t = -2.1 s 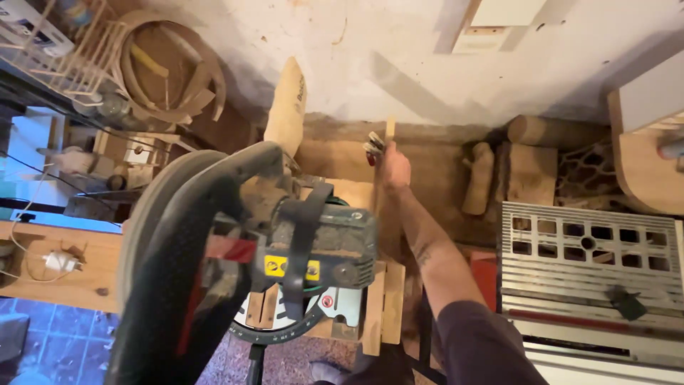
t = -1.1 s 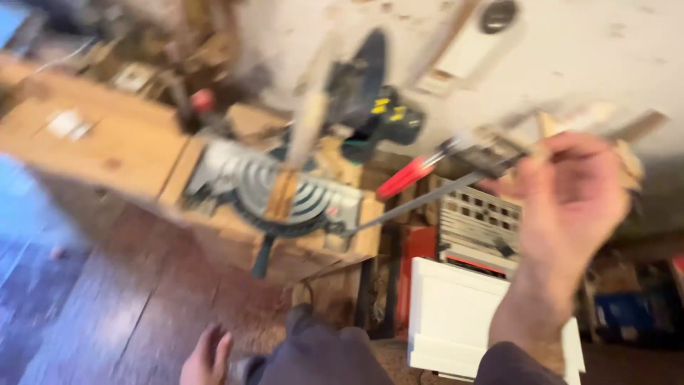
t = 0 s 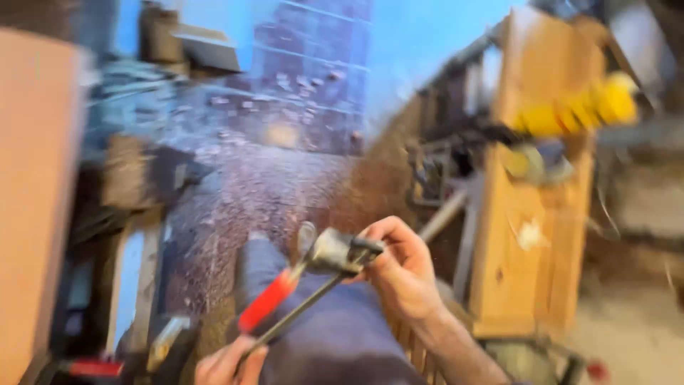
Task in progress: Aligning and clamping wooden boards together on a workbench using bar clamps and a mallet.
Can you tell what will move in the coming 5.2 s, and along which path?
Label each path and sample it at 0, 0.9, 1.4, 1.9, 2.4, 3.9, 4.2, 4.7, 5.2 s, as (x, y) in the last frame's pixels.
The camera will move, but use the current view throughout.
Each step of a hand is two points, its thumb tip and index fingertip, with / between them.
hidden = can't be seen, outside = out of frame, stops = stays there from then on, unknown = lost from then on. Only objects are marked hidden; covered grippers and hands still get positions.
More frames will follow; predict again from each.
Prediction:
red-handled steel bar clamp: (315, 280) outside outside outside outside (27, 14) (14, 9) stops
left hand: (260, 343)/(253, 338) (21, 137)/(62, 166) (81, 42)/(102, 43) (85, 34)/(97, 23) (100, 26)/(109, 20) (137, 30)/(145, 30) (175, 38)/(185, 49) (138, 60)/(143, 61) (129, 55)/(135, 66)
right hand: (376, 251)/(370, 242) (14, 138)/(9, 134) outside (27, 27)/(30, 33) (48, 22)/(47, 28) (87, 23)/(73, 23) (83, 22)/(68, 22) (74, 21)/(60, 21) (72, 20)/(60, 22)

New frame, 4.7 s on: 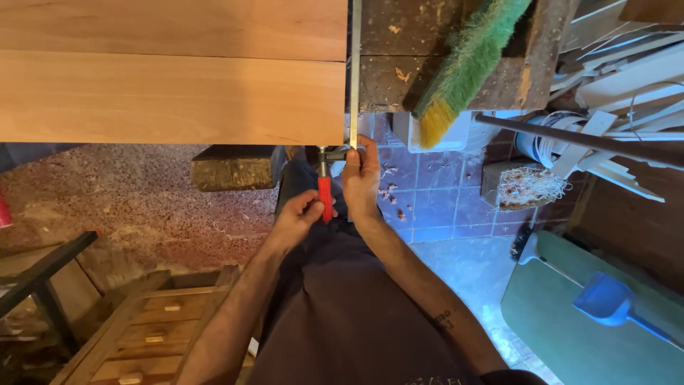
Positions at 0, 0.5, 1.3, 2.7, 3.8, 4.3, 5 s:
red-handled steel bar clamp: (354, 91) (354, 90) (358, 88) (321, 79) (337, 98) (331, 83) (332, 85)
left hand: (330, 205)/(333, 199) (332, 201)/(327, 193) (332, 195)/(335, 191) (334, 66)/(327, 5) (316, 68)/(306, 44) (318, 68)/(311, 50) (319, 57)/(312, 46)
right hand: (353, 155)/(350, 142) (352, 153)/(349, 141) (356, 150)/(353, 139) (340, 185)/(348, 177) (329, 196)/(332, 190) (350, 183)/(331, 193) (347, 177)/(334, 188)

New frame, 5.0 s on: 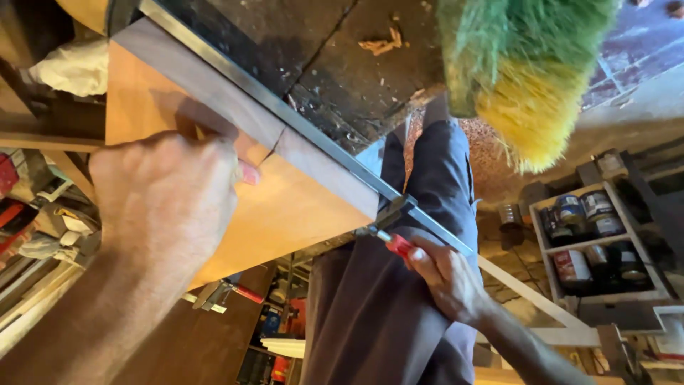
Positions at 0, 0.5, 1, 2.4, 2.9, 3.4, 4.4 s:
red-handled steel bar clamp: (310, 134) (292, 134) (293, 147) (219, 176) (220, 176) (216, 191) (216, 191)
left hand: (237, 180)/(221, 174) (232, 160)/(206, 145) (224, 175)/(223, 179) (57, 46)/(59, 48) (96, 78)/(108, 100) unknown
right hand: (413, 249)/(407, 262) (409, 242)/(399, 264) (396, 254)/(403, 264) (370, 276)/(390, 223) (289, 250)/(331, 235) (258, 316)/(284, 296) (128, 244)/(197, 219)

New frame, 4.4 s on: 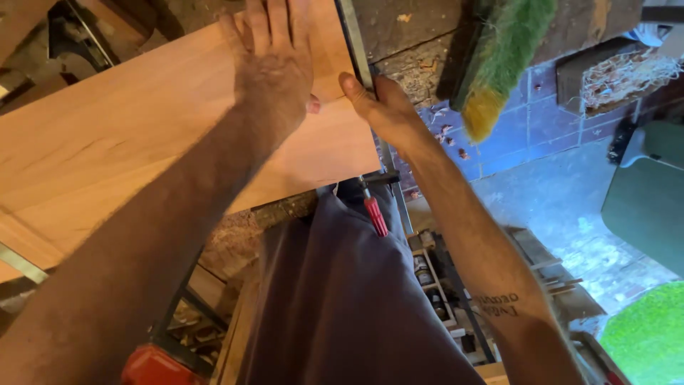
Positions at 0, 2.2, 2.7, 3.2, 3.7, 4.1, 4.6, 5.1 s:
wooden mallet: hidden hidden hidden hidden (259, 117) (296, 87) (273, 113) (284, 135)

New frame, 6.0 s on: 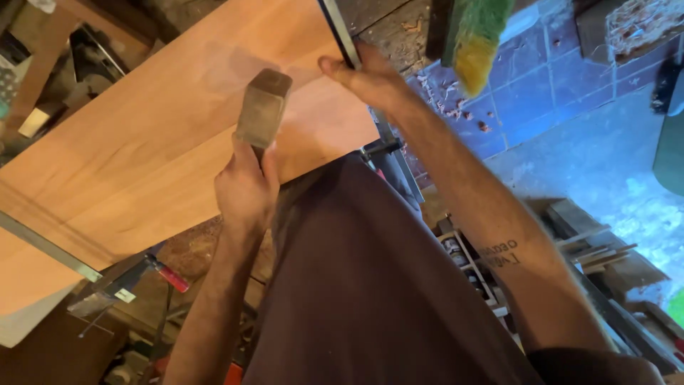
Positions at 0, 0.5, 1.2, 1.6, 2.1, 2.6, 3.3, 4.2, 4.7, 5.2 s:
wooden mallet: (260, 120) (273, 112) (184, 123) (184, 124) (184, 124) (184, 124) (184, 124) (184, 124) (197, 142) (218, 191)
left hand: (271, 151)/(245, 139) (274, 144)/(250, 138) (209, 135)/(169, 113) (333, 108)/(315, 63) (348, 91)/(318, 49) (344, 91)/(316, 50) (338, 105)/(305, 67) (292, 156)/(253, 120) (190, 171)/(175, 167) (188, 217)/(174, 204)
right hand: (321, 65)/(335, 67) (318, 57)/(338, 75) (379, 91)/(377, 91) (407, 134)/(391, 137) (412, 103)/(389, 118) (408, 98)/(386, 109) (377, 114)/(373, 102) (310, 82)/(331, 62) (330, 75)/(339, 65) (287, 99)/(298, 70)

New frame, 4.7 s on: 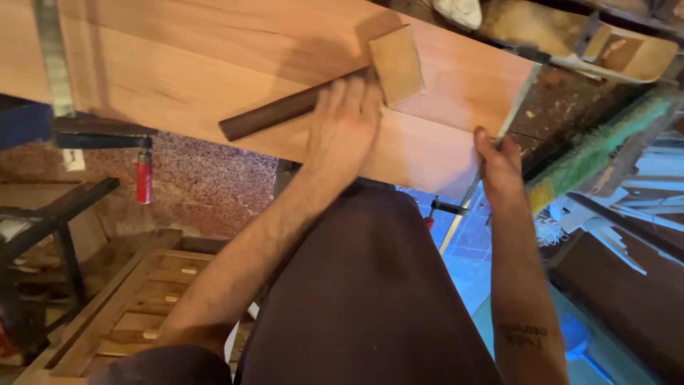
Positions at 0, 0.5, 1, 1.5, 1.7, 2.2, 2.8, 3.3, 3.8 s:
wooden mallet: (353, 86) (329, 137) (280, 121) (280, 129) (284, 116) (178, 33) (191, 11) (214, 85) (214, 85)
left hand: (377, 111)/(373, 98) (322, 142)/(321, 120) (274, 133)/(259, 134) (266, 142)/(258, 122) (262, 138)/(254, 124) (184, 64)/(160, 50) (209, 66)/(173, 19) (323, 123)/(306, 69) (314, 119)/(280, 61)
right hand: (478, 132)/(480, 129) (474, 126)/(507, 119) (374, 50)/(409, 11) (377, 25)/outside (376, 21)/outside (362, 39)/(388, 3) (312, 137)/(337, 91) (441, 149)/(470, 124) (440, 149)/(466, 122)

